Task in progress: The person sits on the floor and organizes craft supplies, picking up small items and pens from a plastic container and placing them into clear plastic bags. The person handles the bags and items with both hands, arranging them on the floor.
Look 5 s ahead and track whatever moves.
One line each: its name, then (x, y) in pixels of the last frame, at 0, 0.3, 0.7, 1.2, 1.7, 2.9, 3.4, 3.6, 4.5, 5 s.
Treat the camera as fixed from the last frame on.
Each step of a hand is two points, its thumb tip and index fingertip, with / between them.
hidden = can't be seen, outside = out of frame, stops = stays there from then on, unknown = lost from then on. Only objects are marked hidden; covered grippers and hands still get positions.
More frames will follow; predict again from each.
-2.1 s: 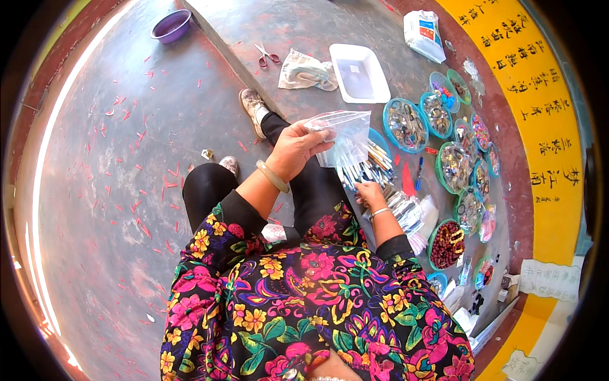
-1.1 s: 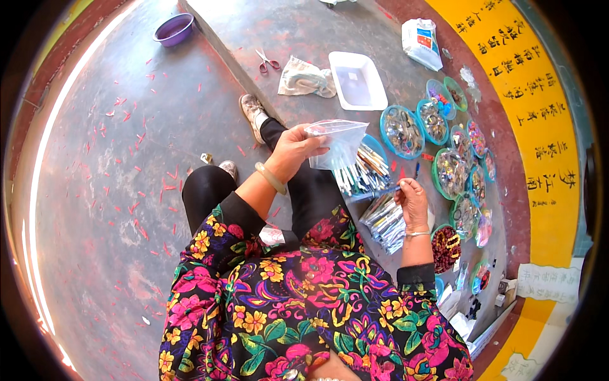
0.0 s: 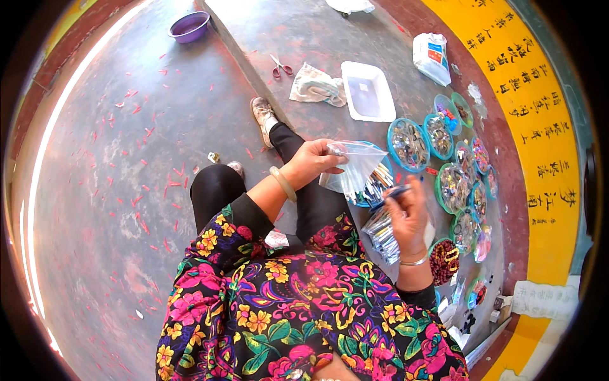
clear plastic zip bag: (353, 166) (355, 185) (358, 187) (346, 187) (347, 186) (345, 174) (346, 176) (346, 175) (357, 199) (354, 207)
dark blue pen: (390, 196) (403, 169) (382, 167) (347, 183) hidden (326, 182) hidden hidden hidden hidden
left hand: (342, 157)/(348, 150) (350, 178)/(355, 172) (350, 181)/(357, 171) (350, 175)/(356, 170) (348, 176)/(354, 170) (338, 168)/(341, 161) (339, 171)/(346, 161) (339, 170)/(345, 161) (349, 196)/(360, 186) (348, 205)/(360, 196)
right hand: (389, 203)/(404, 181) (423, 175)/(440, 156) (400, 165)/(407, 150) (365, 172)/(367, 165) (363, 175)/(368, 164) (377, 187)/(377, 185) (359, 187)/(360, 189) (359, 187)/(362, 187) (372, 202)/(366, 199) (361, 174)/(360, 172)

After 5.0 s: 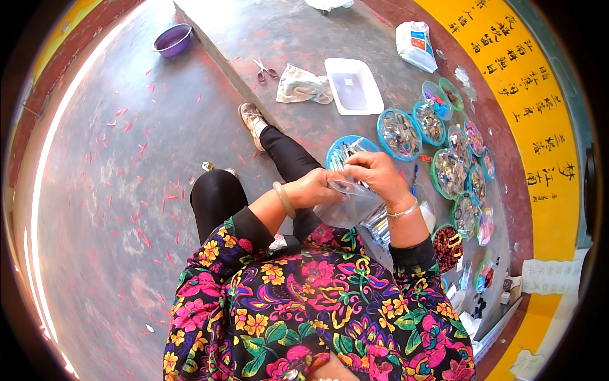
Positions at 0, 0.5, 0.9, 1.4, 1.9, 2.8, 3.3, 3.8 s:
clear plastic zip bag: (346, 202) (343, 201) (342, 202) (337, 201) (334, 204) (325, 162) (327, 166) (328, 168)
white pen: (343, 171) (395, 167) (371, 175) hidden hidden hidden hidden hidden
cream white pen: hidden hidden hidden hidden hidden hidden (357, 190) (373, 192)
left hand: (340, 200)/(352, 190) (344, 197)/(352, 187) (344, 197)/(353, 186) (344, 195)/(350, 184) (345, 195)/(348, 184) (320, 152)/(323, 141) (326, 156)/(329, 145) (325, 159)/(330, 148)
right hand: (349, 167)/(348, 166) (433, 156)/(430, 147) (395, 160)/(394, 152) (359, 181)/(359, 175) (354, 191)/(350, 182) (348, 196)/(352, 193) (363, 194)/(365, 191) (401, 196)/(401, 193)

